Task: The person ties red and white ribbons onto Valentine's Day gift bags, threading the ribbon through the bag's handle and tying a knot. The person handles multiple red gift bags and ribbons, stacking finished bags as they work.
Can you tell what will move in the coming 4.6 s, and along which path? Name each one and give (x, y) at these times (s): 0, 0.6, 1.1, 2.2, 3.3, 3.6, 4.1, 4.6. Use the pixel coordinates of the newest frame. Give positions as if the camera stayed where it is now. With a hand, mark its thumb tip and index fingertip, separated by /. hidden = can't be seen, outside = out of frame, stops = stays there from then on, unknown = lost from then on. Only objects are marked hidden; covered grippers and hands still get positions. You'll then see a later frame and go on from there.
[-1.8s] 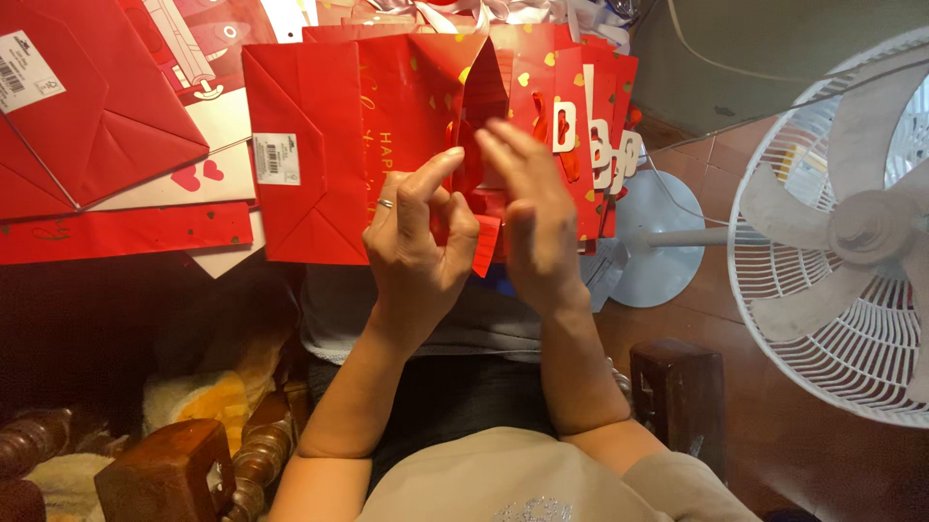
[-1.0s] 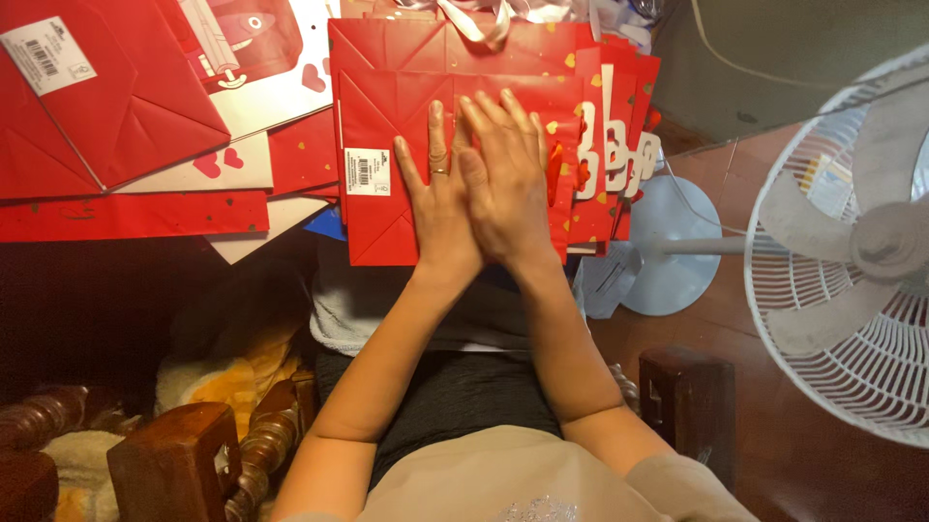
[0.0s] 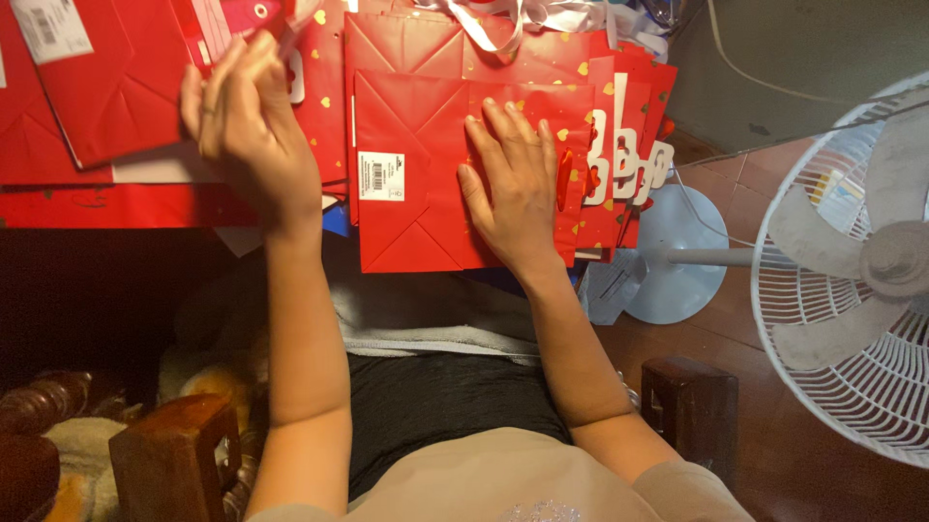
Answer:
red and white sardine-print gift bag: (152, 58) (353, 178) (354, 184) (365, 152) (340, 131) (356, 125) (369, 121) (373, 121)
white ribbon: (489, 32) (489, 32) (495, 41) (531, 94) (542, 94) (552, 93) (531, 94) (528, 97)
left hand: (280, 57)/(284, 49) (501, 163)/(443, 80) (490, 172)/(446, 94) (484, 143)/(471, 146) (427, 161)/(434, 139) (450, 158)/(456, 146) (456, 164)/(457, 163) (444, 153)/(445, 150)
right hand: (463, 168)/(473, 120) (508, 129)/(527, 70) (484, 85)/(484, 53) (484, 162)/(488, 138) (512, 149)/(517, 150) (512, 151)/(517, 153) (480, 171)/(486, 169) (481, 173)/(484, 165)

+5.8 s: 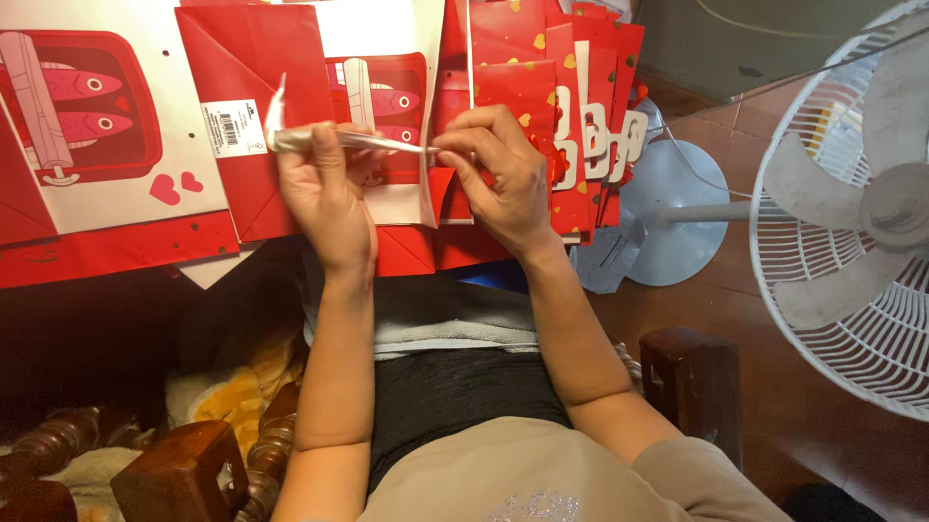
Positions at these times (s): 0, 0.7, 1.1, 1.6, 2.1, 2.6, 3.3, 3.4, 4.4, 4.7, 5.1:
red and white sardine-print gift bag: (322, 119) (324, 117) (288, 126) (273, 134) (278, 132) (292, 135) (283, 144) (283, 142) (286, 144) (286, 151) (289, 152)
white ribbon: (341, 139) (324, 141) (286, 158) (325, 175) (223, 262) (338, 278) (234, 276) (235, 281) (376, 186) (385, 183) (398, 191)
left hand: (332, 133)/(339, 127) (307, 138)/(327, 142) (278, 153)/(283, 149) (304, 199)/(305, 194) (64, 342)/(70, 318) (228, 385)/(227, 353) (23, 398)/(42, 395) (57, 399)/(47, 373) (375, 106)/(370, 92) (375, 103)/(367, 96) (389, 116)/(382, 110)
right hand: (446, 152)/(444, 143) (450, 146)/(450, 141) (436, 169)/(436, 114) (414, 163)/(428, 143) (421, 155)/(435, 136) (438, 153)/(448, 115) (421, 169)/(417, 151) (417, 162)/(420, 153) (407, 162)/(423, 124) (409, 134)/(430, 71) (415, 131)/(405, 77)

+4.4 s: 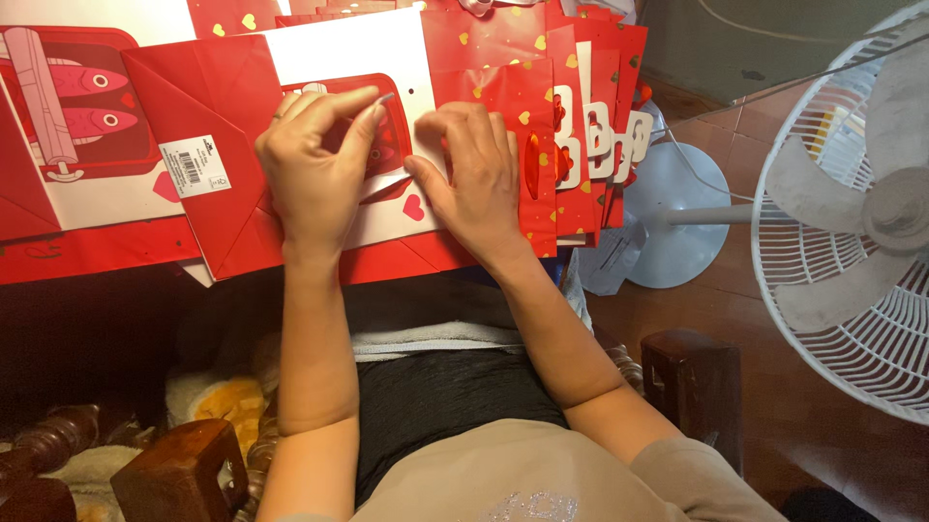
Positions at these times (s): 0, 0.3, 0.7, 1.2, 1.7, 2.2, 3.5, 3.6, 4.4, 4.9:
red and white sardine-print gift bag: (287, 142) (288, 149) (290, 150) (289, 163) (294, 169) (304, 169) (313, 161) stops
white ribbon: (377, 184) (385, 181) (397, 189) (392, 204) (374, 218) (341, 116) (369, 145) (374, 146) (393, 141) (394, 142)
left hand: (377, 105)/(372, 90) (377, 102)/(369, 95) (391, 114)/(385, 108) (399, 126)/(387, 122) (414, 222)/(402, 163) (332, 129)/(311, 87) (345, 140)/(343, 105) (359, 146)/(348, 108) (376, 148)/(379, 121) (387, 150)/(384, 119)
right hand: (408, 161)/(424, 123) (411, 133)/(432, 70) (417, 130)/(407, 76) (437, 140)/(411, 102) (423, 130)/(418, 119) (440, 126)/(435, 116) (461, 123)/(465, 124) (476, 113)/(478, 118) (544, 94)/(530, 92) (452, 132)/(452, 99)

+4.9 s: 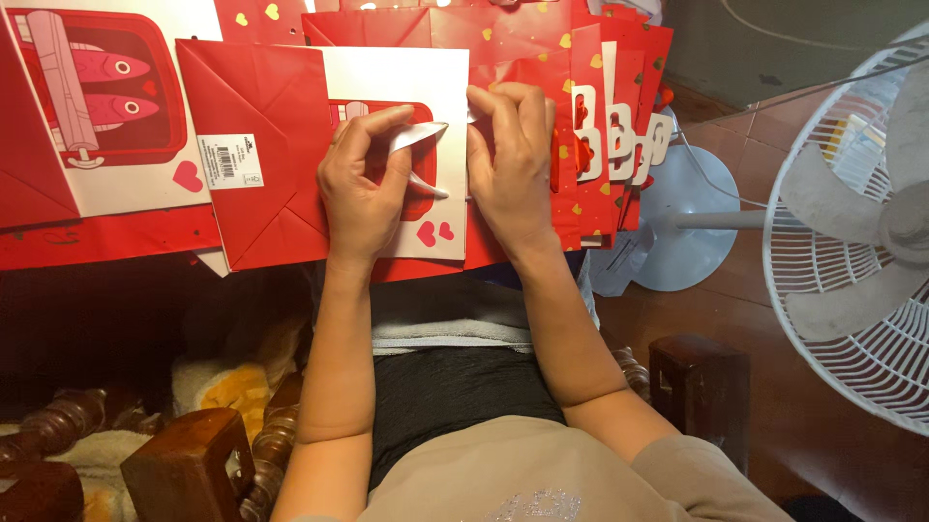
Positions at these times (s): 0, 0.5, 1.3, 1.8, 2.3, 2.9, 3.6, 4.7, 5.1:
red and white sardine-print gift bag: (330, 155) (328, 154) (321, 154) (322, 159) (342, 165) (348, 199) (374, 172) (369, 167) (367, 165)
white ribbon: (414, 136) (434, 138) (430, 137) (394, 164) (394, 164) hidden hidden hidden hidden
left hand: (404, 144)/(403, 112) (428, 148)/(413, 117) (425, 167)/(414, 104) (385, 203)/(361, 138) (389, 223)/(365, 145) (449, 245)/(453, 233) (488, 173)/(475, 126) stops
right hand: (470, 128)/(473, 95) (518, 99)/(516, 96) (477, 150)/(439, 112) (439, 269)/(415, 235) (479, 189)/(459, 151) (502, 175)/(505, 150) (467, 19)/outside (498, 16)/outside (499, 12)/outside

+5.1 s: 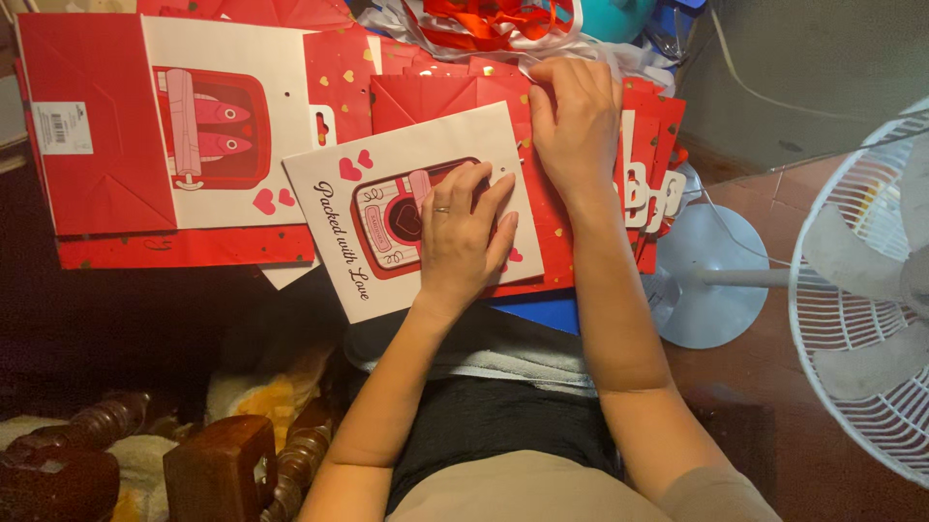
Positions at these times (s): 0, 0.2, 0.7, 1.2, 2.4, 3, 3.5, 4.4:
red and white sardine-print gift bag: (411, 210) (412, 210) (414, 209) hidden (401, 196) (400, 197) (407, 192) (383, 187)
white ribbon: hidden hidden hidden hidden (507, 144) (506, 169) (479, 133) (444, 159)
white ribbon: (534, 65) (537, 63) (534, 58) (533, 56) (529, 101) stops
right hand: (534, 89)/(536, 77) (538, 86)/(544, 82) (539, 82)/(544, 83) (539, 83)/(544, 83) (492, 207)/(502, 201) (524, 162)/(523, 149) (502, 154)/(511, 130) (516, 158)/(515, 126)

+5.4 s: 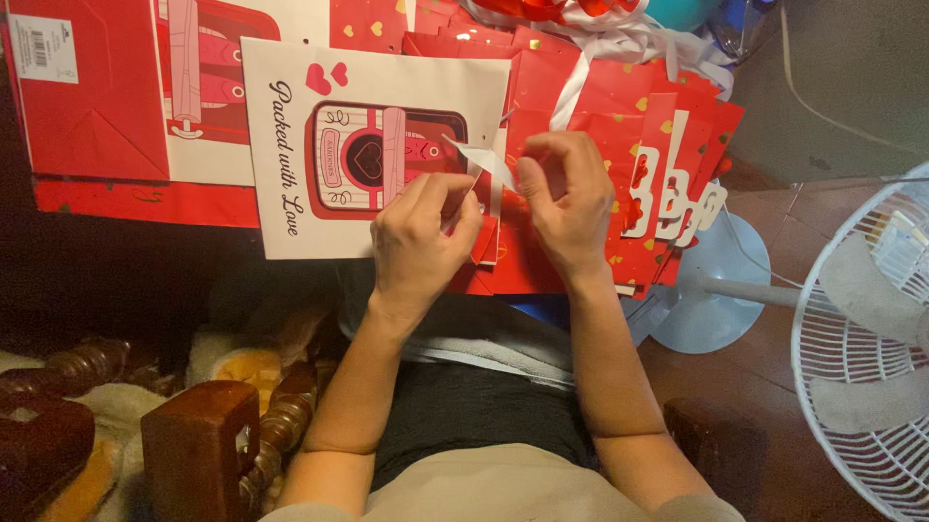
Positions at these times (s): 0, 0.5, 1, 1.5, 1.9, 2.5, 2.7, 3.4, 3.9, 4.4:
white ribbon: (488, 162) (488, 162) (489, 134) (480, 154) (494, 156) (506, 136) stops
left hand: (473, 199)/(466, 188) (474, 192)/(454, 203) (462, 194)/(451, 196) stops
right hand: (521, 161)/(533, 143) (499, 162)/(507, 139) (492, 148)/(502, 132) (503, 168)/(499, 157) (554, 178)/(550, 166) (578, 169)/(577, 146) (494, 200)/(489, 187) (478, 210)/(477, 201) (481, 209)/(480, 201) (475, 225)/(471, 205)

